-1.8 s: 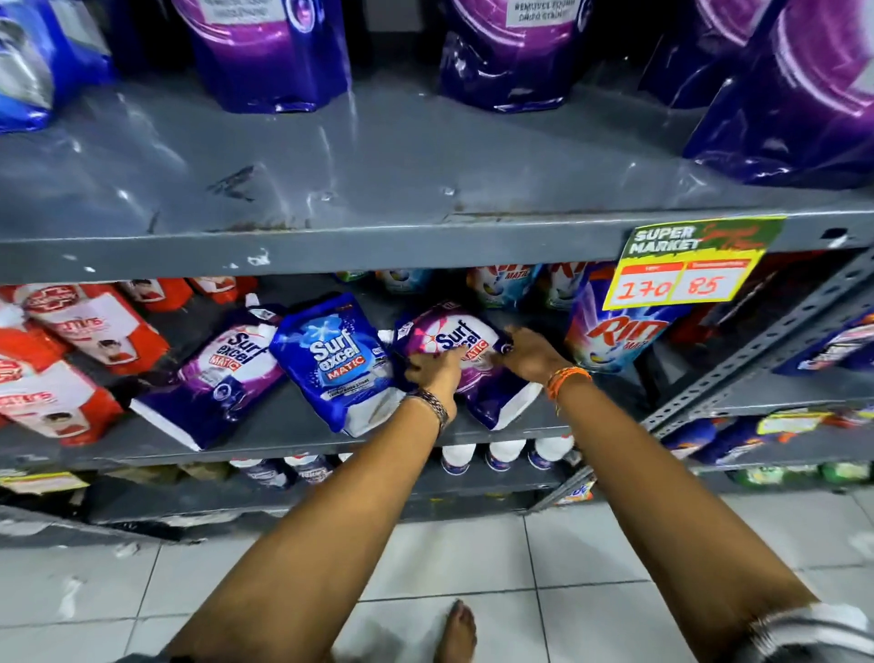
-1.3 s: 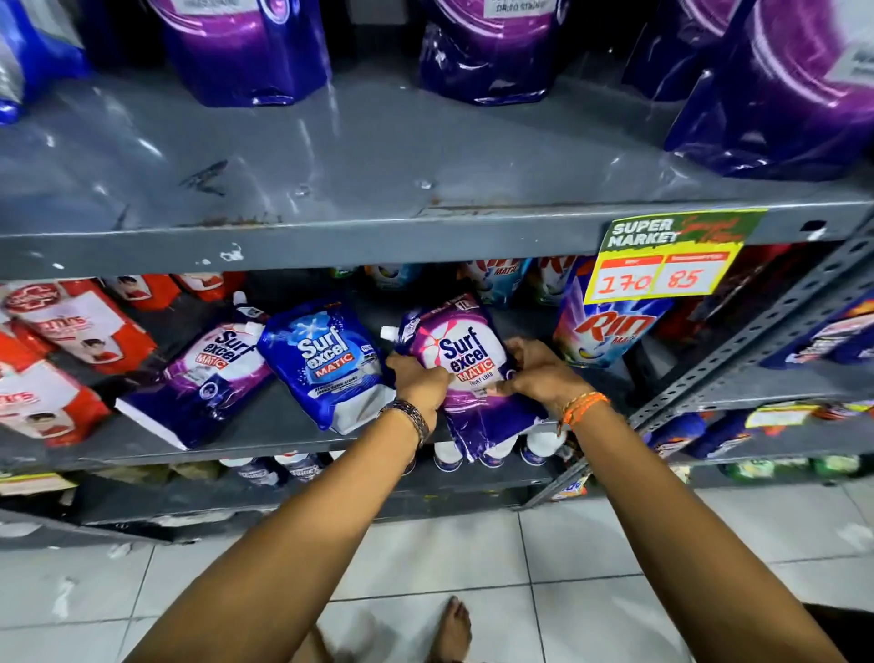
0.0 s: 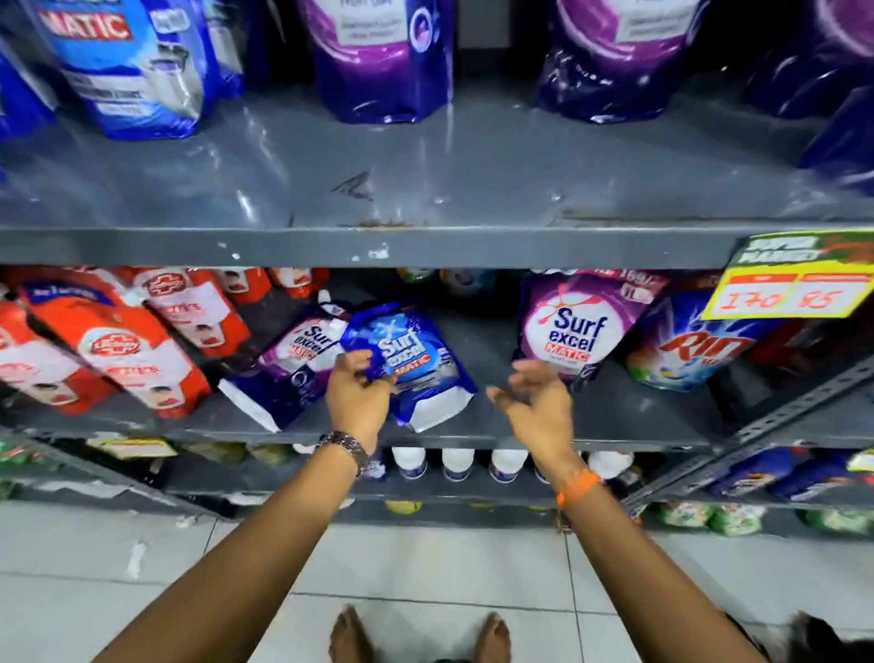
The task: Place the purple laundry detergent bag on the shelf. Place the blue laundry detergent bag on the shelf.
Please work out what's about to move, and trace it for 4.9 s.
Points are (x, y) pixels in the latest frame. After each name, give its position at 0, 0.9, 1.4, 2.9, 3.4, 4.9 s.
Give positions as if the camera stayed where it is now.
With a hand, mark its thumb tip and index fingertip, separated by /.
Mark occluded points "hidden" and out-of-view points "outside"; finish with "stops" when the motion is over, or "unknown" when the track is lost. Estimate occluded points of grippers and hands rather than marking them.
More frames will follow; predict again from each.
blue Surf Excel detergent pouch: (407, 361) (410, 339) (432, 315) (428, 305) stops
purple Surf Excel detergent pouch: (294, 364) (294, 364) (294, 364) (286, 341) (266, 313) (263, 286)
left hand: (392, 377)/(373, 358) (402, 376)/(374, 336) (401, 341)/(392, 295) (282, 384)/(263, 351) (273, 348)/(239, 321) (545, 389)/(516, 331)
right hand: (491, 395)/(514, 374) (438, 342)/(449, 325) (462, 325)/(478, 300) (316, 350)/(331, 324) (307, 318)/(313, 289) (574, 377)/(590, 343)

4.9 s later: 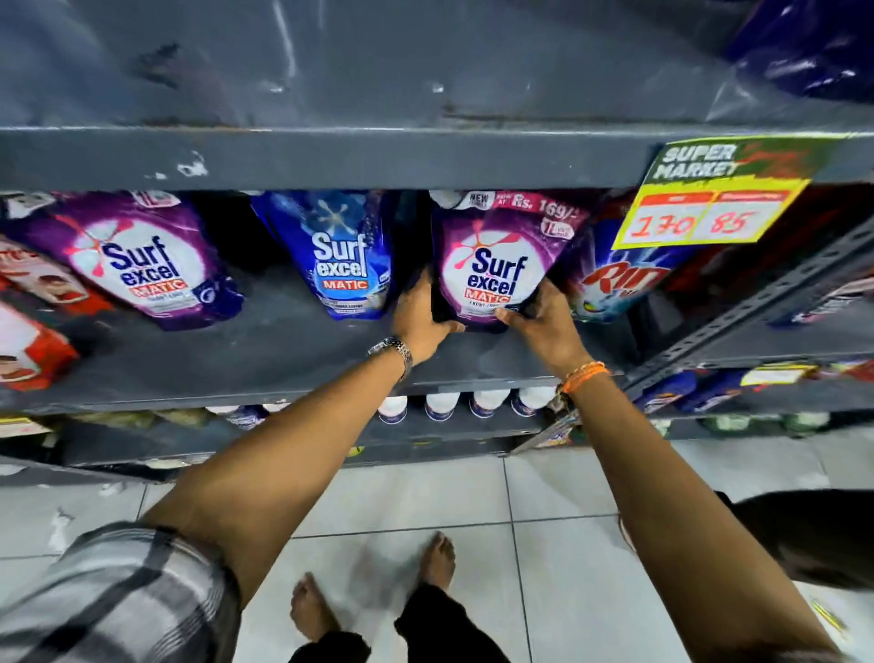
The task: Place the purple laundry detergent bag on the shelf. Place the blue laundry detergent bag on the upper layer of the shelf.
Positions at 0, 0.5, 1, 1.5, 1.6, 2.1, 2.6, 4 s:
purple Surf Excel detergent pouch: (494, 265) (321, 323) (120, 316) stops
blue Surf Excel detergent pouch: (336, 254) (336, 254) (336, 254) (336, 254) (336, 254) (339, 259) (325, 328) outside
left hand: (468, 330)/(437, 269) (311, 405)/(284, 355) (156, 392)/(119, 342) (152, 426)/(109, 394) (187, 435)/(155, 408) (350, 312)/(308, 261) (334, 393)/(305, 337) outside
right hand: (497, 316)/(514, 279) (346, 382)/(354, 352) (174, 362)/(186, 329) (269, 354)/(281, 305) (341, 338)/(351, 301) (370, 261)/(374, 235) (356, 335)/(359, 321) outside

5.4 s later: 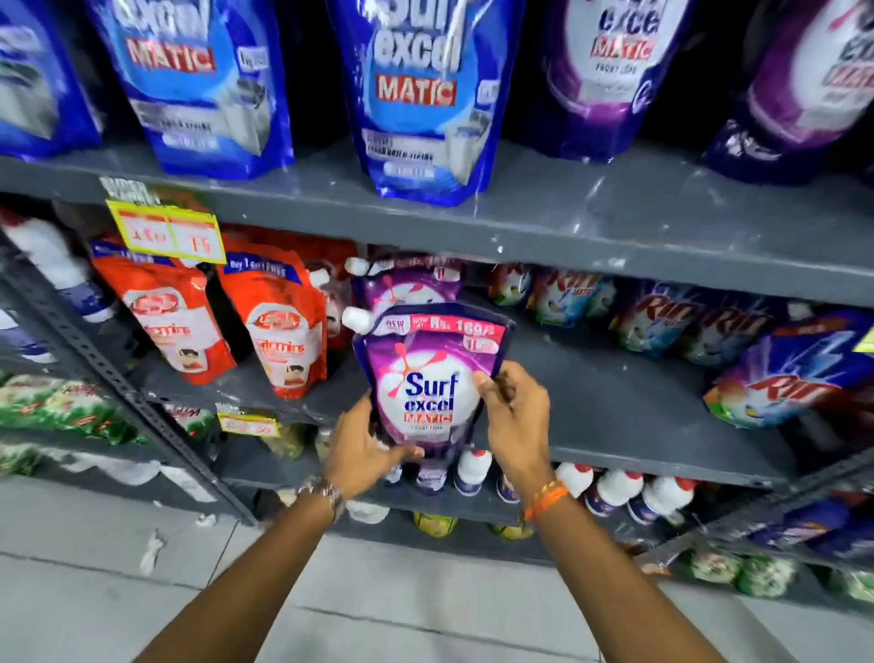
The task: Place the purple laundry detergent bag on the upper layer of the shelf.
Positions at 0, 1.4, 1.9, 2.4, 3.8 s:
purple Surf Excel detergent pouch: (430, 385) (671, 40) (681, 75) stops
purple Surf Excel detergent pouch: (410, 284) (410, 284) (410, 284) (409, 314) outside
left hand: (430, 453)/(404, 394) (623, 186)/(575, 61) (416, 395)/(392, 342) (418, 360)/(381, 328) outside
right hand: (480, 373)/(475, 378) outside (560, 324)/(538, 335) (458, 303)/(450, 306) outside

